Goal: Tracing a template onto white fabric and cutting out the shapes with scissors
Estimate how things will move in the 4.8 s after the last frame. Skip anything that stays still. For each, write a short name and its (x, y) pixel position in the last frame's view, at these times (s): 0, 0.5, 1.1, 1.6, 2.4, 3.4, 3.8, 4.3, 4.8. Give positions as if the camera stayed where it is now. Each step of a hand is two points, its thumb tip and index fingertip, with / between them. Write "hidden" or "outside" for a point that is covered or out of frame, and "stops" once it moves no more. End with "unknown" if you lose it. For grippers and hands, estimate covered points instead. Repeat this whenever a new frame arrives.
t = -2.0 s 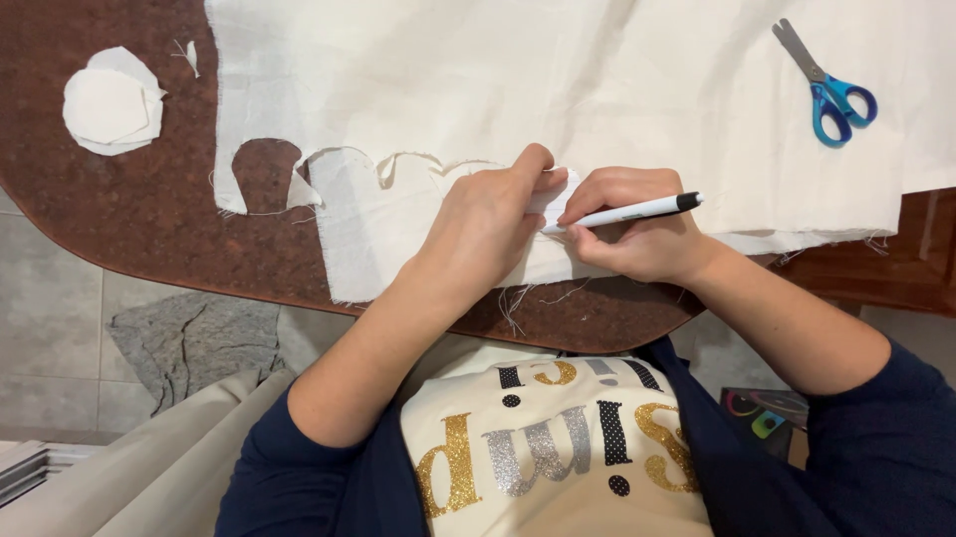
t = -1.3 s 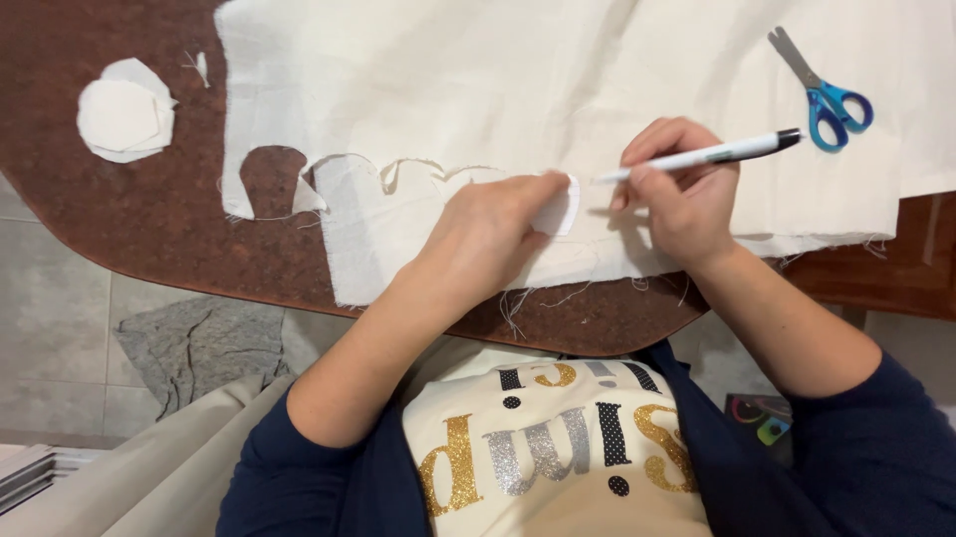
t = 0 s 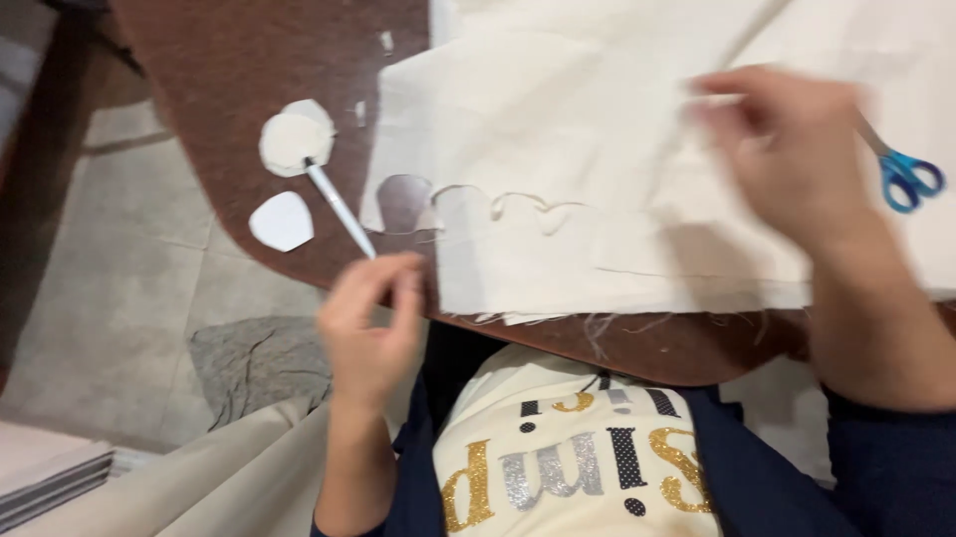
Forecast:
blue-handled scissors: (889, 158) (931, 145) (938, 157) outside outside outside outside outside outside
large white fabric sheet: (612, 149) (712, 131) (738, 117) (878, 88) outside (920, 39) (900, 47) stops
left hand: (405, 272)/(420, 268) (669, 250)/(659, 229) (683, 216)/(716, 186) outside outside outside outside outside outside
right hand: (699, 107)/(701, 89) (889, 185)/(906, 176) (904, 194)/(920, 184) outside outside/(855, 298) (884, 320)/(803, 301) (875, 320)/(798, 304) (870, 322)/(799, 308) (857, 316)/(791, 314)

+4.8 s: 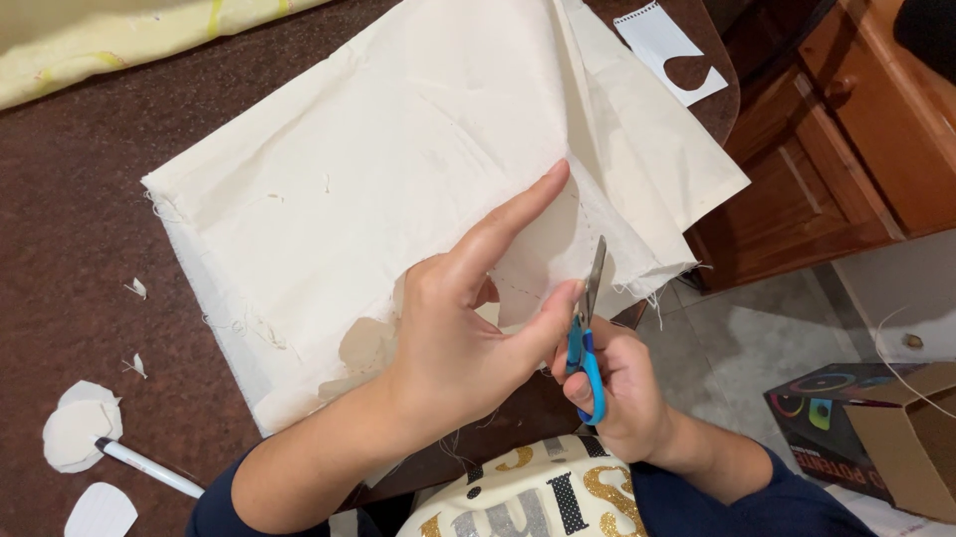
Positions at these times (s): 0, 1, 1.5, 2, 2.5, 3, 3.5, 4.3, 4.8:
right hand: (576, 380)/(563, 374) (578, 386)/(569, 382) (572, 386)/(568, 387) (574, 388)/(577, 393) (574, 392)/(580, 395) (577, 391)/(581, 392) (585, 379)/(582, 378) (582, 379)/(582, 375) (593, 377)/(592, 375)

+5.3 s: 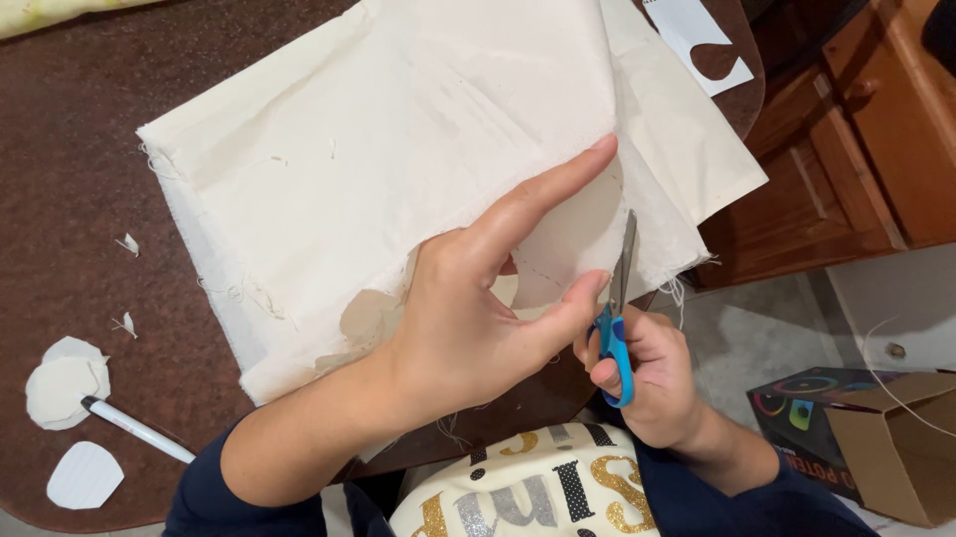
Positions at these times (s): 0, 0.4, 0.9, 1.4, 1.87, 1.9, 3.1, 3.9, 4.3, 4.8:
left hand: (590, 273)/(599, 149) (594, 282)/(611, 163) (590, 279)/(609, 162) (587, 287)/(604, 146) (592, 298)/(608, 147) (590, 299)/(608, 147) (621, 286)/(608, 160) (609, 257)/(594, 167) (606, 255)/(591, 159) (613, 270)/(603, 163)
right hand: (600, 368)/(603, 369) (611, 368)/(613, 367) (617, 371)/(619, 375) (619, 363)/(623, 374) (629, 364)/(625, 366) (629, 364)/(623, 365) (622, 366)/(628, 375) (613, 358)/(621, 371) (615, 366)/(623, 375) (626, 366)/(621, 370)

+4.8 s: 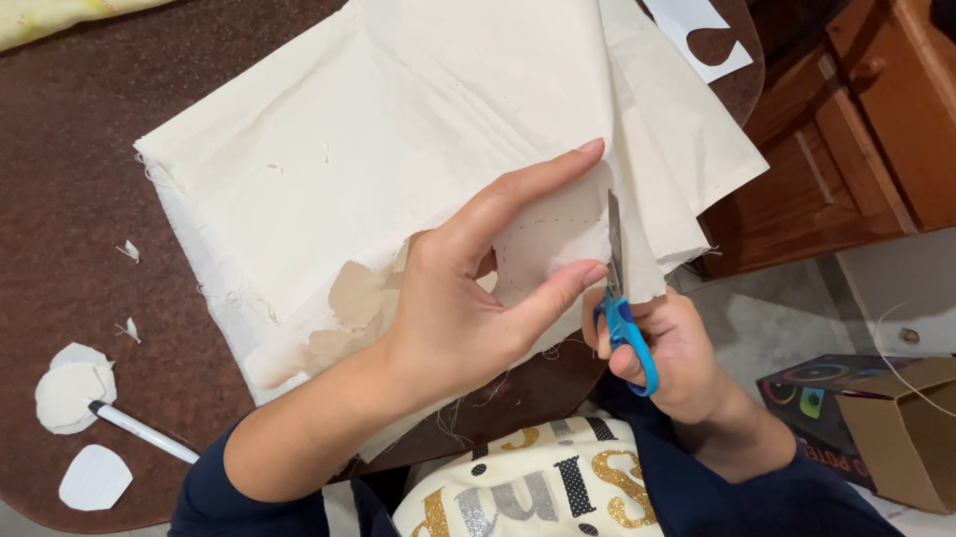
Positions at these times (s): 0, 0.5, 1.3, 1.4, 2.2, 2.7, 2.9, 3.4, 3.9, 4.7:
blue-handled scissors: (618, 297) (620, 314) (628, 317) (631, 318) (625, 320) (623, 319) (619, 319) (622, 317) (620, 316) (605, 313)
large white fabric sheet: (451, 170) (446, 171) (432, 174) (430, 177) (406, 184) (407, 186) (410, 187) (408, 188) (410, 176) (401, 179)
left hand: (601, 263)/(586, 154) (585, 282)/(586, 145) (562, 293)/(581, 143) (568, 302)/(588, 147) (550, 333)/(598, 179) (556, 341)/(600, 193) (556, 343)/(605, 201) (549, 347)/(608, 202) (551, 300)/(572, 231) (543, 309)/(568, 235)
right hand: (619, 359)/(618, 363) (628, 380)/(638, 375) (645, 381)/(657, 368) (657, 390)/(650, 364) (646, 383)/(646, 345) (654, 383)/(667, 345) (645, 383)/(657, 346) (647, 380)/(677, 349) (650, 380)/(656, 352) (627, 376)/(657, 338)

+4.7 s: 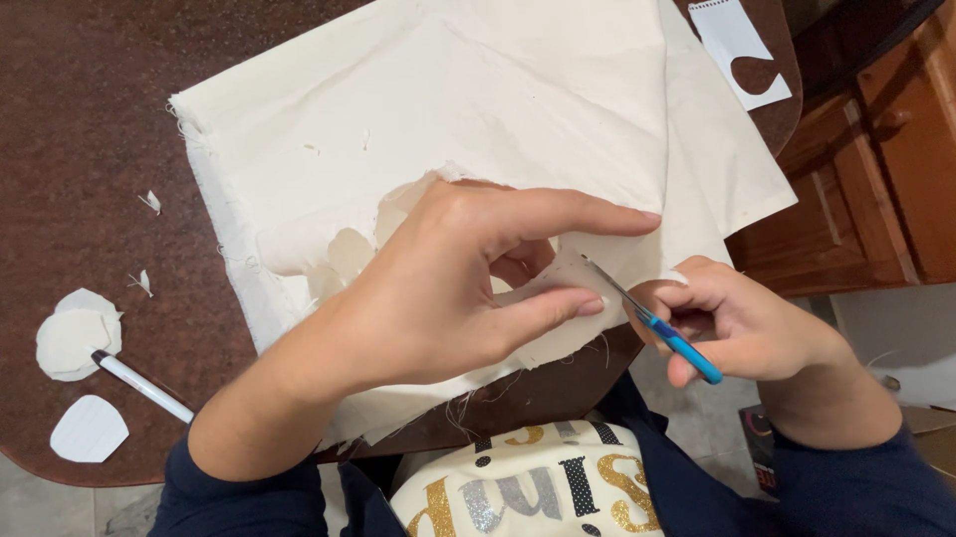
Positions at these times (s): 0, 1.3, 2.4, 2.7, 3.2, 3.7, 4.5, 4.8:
blue-handled scissors: (647, 316) (632, 293) (411, 255) (462, 224) (518, 340) (495, 320) stops
large white fabric sheet: (481, 152) (475, 145) (487, 179) (472, 183) (444, 214) (421, 224) stops
left hand: (606, 301)/(647, 228) (640, 258)/(617, 206) (440, 314)/(428, 288) (430, 280)/(429, 271) (436, 279)/(435, 257) (432, 291)/(429, 267) (430, 298)/(431, 283) (442, 303)/(442, 288)
right hand: (669, 379)/(694, 347) (643, 365)/(625, 343) (455, 261)/(445, 240) (448, 256)/(500, 234) (516, 379)/(533, 377) (492, 361)/(506, 366) (508, 368)/(534, 372) (501, 367)/(518, 367)

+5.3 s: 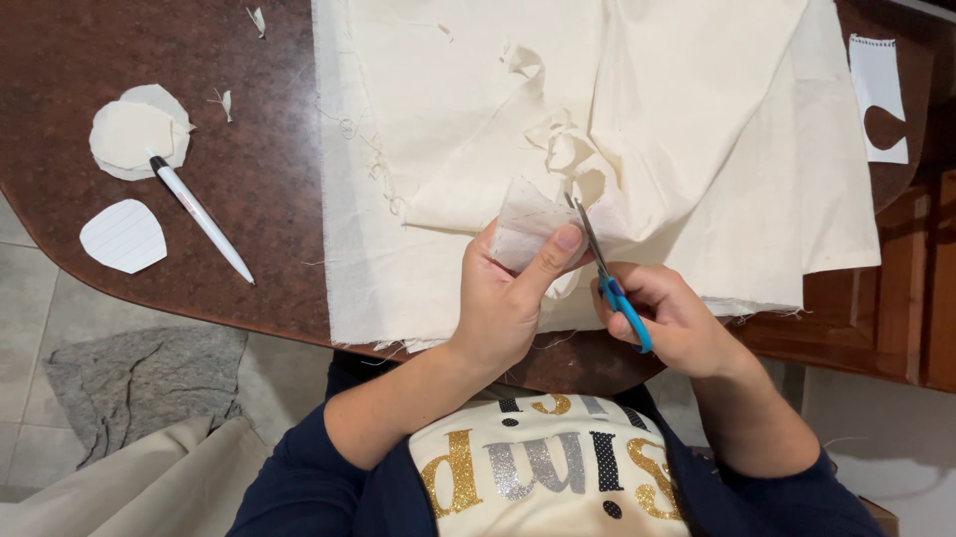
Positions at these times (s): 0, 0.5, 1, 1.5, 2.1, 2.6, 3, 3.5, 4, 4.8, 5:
blue-handled scissors: (606, 277) (609, 288) (600, 270) (615, 285) (602, 275) (609, 283) (612, 289) (602, 272) (623, 291) (604, 283) (608, 285)
left hand: (574, 230)/(576, 222) (573, 229)/(568, 209) (580, 231)/(576, 215) (580, 236)/(579, 224) (577, 241)/(576, 226) (575, 235)/(572, 228) (580, 231)/(562, 240) (584, 236)/(563, 252) (581, 246)/(562, 260) (568, 251)/(554, 257) (572, 255)/(558, 261)
right hand: (601, 318)/(613, 325) (604, 330)/(620, 334) (594, 318)/(596, 313) (612, 327)/(630, 330) (601, 323)/(602, 318) (606, 325)/(625, 326) (609, 333)/(625, 329) (608, 330)/(605, 316) (624, 337)/(648, 332) (612, 337)/(608, 311) (617, 341)/(613, 319)

